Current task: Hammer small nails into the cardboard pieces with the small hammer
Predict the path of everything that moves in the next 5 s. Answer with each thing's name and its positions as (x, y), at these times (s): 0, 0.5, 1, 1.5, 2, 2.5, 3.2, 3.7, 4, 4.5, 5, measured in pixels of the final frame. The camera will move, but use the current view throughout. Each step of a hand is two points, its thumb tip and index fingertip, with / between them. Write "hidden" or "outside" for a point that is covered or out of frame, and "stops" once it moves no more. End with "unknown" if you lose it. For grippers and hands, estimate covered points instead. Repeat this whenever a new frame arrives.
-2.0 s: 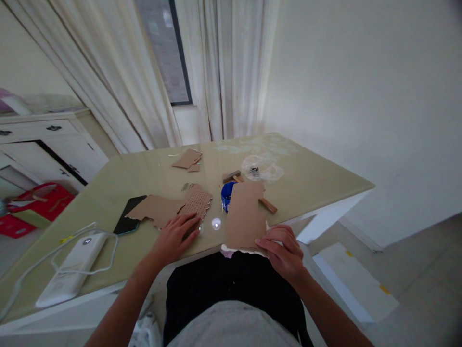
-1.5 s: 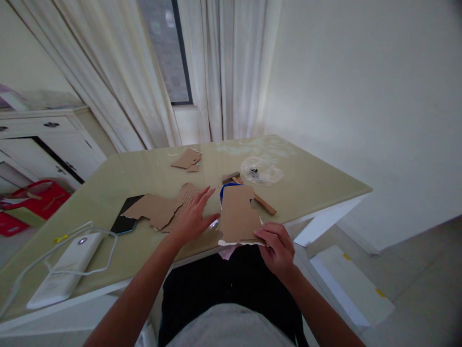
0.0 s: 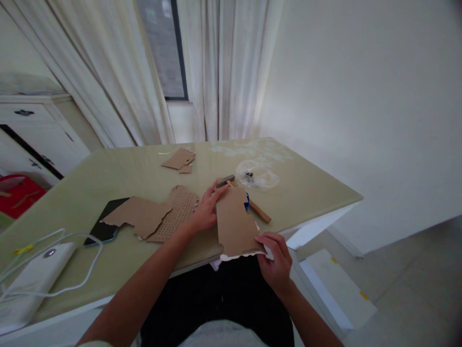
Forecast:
long notched cardboard piece: (238, 223) (241, 228) (237, 222) (234, 219) (235, 216) (234, 211) (237, 220) (236, 216) (236, 213) stops
left hand: (228, 212)/(229, 188) (227, 216)/(232, 196) (221, 222)/(228, 200) (221, 223)/(229, 198) (222, 226)/(228, 200) (226, 227)/(229, 200) (227, 226)/(232, 201) (220, 224)/(230, 201) (181, 190)/(180, 192) (171, 190)/(169, 194) (166, 193)/(163, 197)
right hand: (261, 244)/(256, 240) (262, 196)/(262, 195) (226, 192)/(230, 191) (233, 198)/(225, 192) (232, 196)/(222, 190) (233, 184)/(222, 183) (237, 175)/(228, 179) (231, 196)/(222, 188) stops

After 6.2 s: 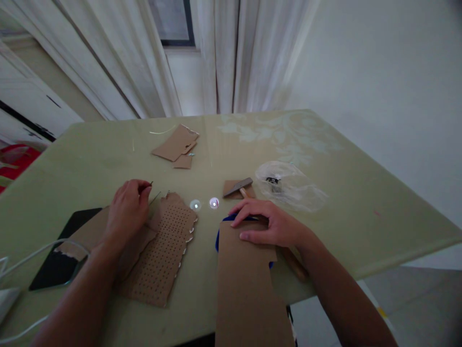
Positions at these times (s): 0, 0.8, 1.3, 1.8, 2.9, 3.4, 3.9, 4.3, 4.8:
long notched cardboard piece: (248, 281) (247, 279) (247, 279) (247, 279) (253, 290) stops
small wooden-handled hammer: (245, 197) (245, 197) (245, 197) (245, 197) (258, 210) (262, 212) (285, 218) (298, 240) (295, 240)
small nail: (150, 184) (223, 221) (226, 221) (226, 221) (226, 219) (228, 217) (232, 218) (234, 220) (230, 216)
left hand: (149, 187)/(149, 187) (217, 220)/(221, 221) (220, 222)/(225, 223) (221, 221)/(225, 222) (223, 221)/(225, 222) (225, 221)/(226, 221) (228, 220)/(230, 219) (229, 224)/(233, 223) (226, 219)/(230, 219)
right hand: (240, 239)/(233, 229) (239, 237)/(233, 219) (239, 236)/(233, 219) (239, 235)/(232, 219) (246, 209)/(249, 199) (252, 206)/(252, 205) (268, 200)/(260, 197) (283, 227)/(282, 232) (279, 229)/(283, 239)

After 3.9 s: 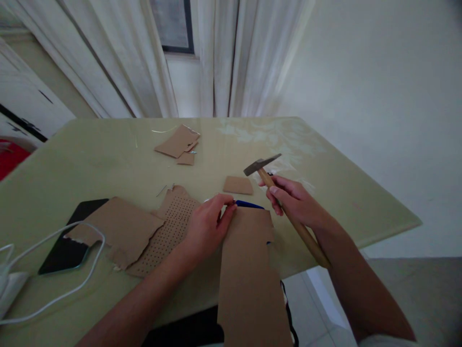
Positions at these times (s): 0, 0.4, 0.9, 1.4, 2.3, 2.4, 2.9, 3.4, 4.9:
small wooden-handled hammer: (281, 200) (291, 214) (289, 214) (291, 210) (286, 196) (282, 195) (275, 202) (275, 203) (285, 206)
right hand: (266, 187)/(259, 187) (279, 207)/(278, 214) (276, 210)/(279, 220) (279, 207)/(277, 211) (270, 195)/(273, 204) (266, 196)/(270, 205) (261, 199)/(268, 208) (262, 200)/(268, 207) (260, 203)/(269, 202)

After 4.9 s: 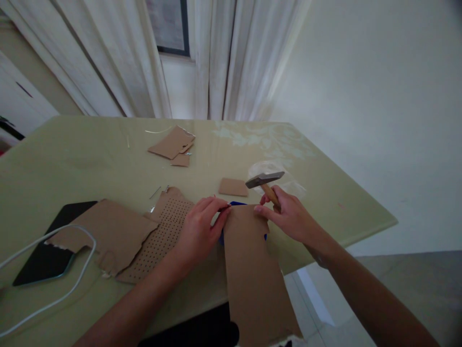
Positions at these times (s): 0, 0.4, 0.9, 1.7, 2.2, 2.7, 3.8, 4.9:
long notched cardboard piece: (254, 267) (252, 268) (252, 268) (252, 268) (252, 268) (252, 268) (260, 276) (244, 268)
small wooden-handled hammer: (280, 207) (279, 204) (271, 204) (279, 196) (272, 200) (276, 193) (266, 212) (257, 203)
small nail: (230, 206) (230, 205) (229, 207) (227, 205) (228, 205) (228, 206) (230, 216) (214, 273)
left hand: (227, 209)/(229, 210) (228, 209)/(231, 210) (228, 209)/(231, 210) (225, 207)/(227, 209) (226, 208)/(229, 209) (227, 208)/(230, 210) (226, 222)/(232, 221) (218, 275)/(223, 282)
right hand: (255, 205)/(265, 204) (258, 200)/(267, 207) (255, 201)/(267, 211) (260, 195)/(273, 203) (254, 200)/(263, 208) (257, 194)/(270, 204) (245, 207)/(257, 205) (227, 208)/(245, 201)

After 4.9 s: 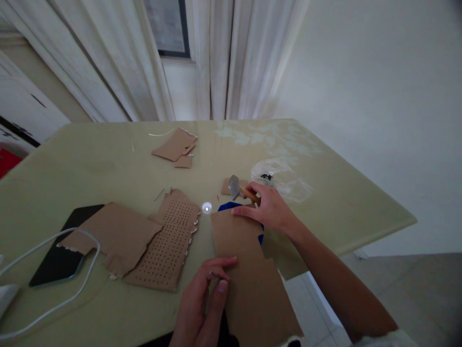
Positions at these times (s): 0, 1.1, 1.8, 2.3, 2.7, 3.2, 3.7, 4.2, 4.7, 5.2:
long notched cardboard piece: (248, 271) (249, 263) (247, 258) (248, 257) (248, 255) (249, 257) (251, 264) stops
small wooden-handled hammer: (260, 203) (260, 204) (259, 204) (260, 204) (260, 204) (260, 205) (270, 198) (266, 200) (267, 193) (274, 196)
small nail: (217, 276) (214, 205) (211, 205) (217, 206) (220, 207) (223, 210) stops
left hand: (221, 278)/(227, 285) (215, 205)/(218, 204) (205, 203)/(216, 206) (214, 208)/(216, 204) (215, 209)/(223, 204) (219, 212)/(222, 213) stops
right hand: (229, 209)/(248, 201) (231, 211)/(245, 207) (232, 211)/(249, 209) (232, 211)/(248, 209) (232, 210)/(249, 209) (231, 210)/(250, 209) (248, 189)/(251, 202) (242, 194)/(252, 207) (242, 191)/(252, 202) (251, 191)/(264, 205)

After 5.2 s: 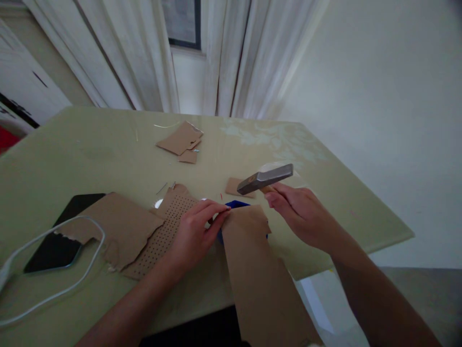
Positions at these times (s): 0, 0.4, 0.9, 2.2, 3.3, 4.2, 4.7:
small wooden-handled hammer: (285, 200) (274, 206) (273, 206) (270, 203) (268, 209) (272, 206) (270, 211)
right hand: (262, 193)/(272, 209) (247, 210)/(261, 208) (246, 209)/(260, 207) (248, 199)/(256, 210) (245, 204)/(254, 212) (248, 205)/(253, 212) (249, 207)/(252, 216)

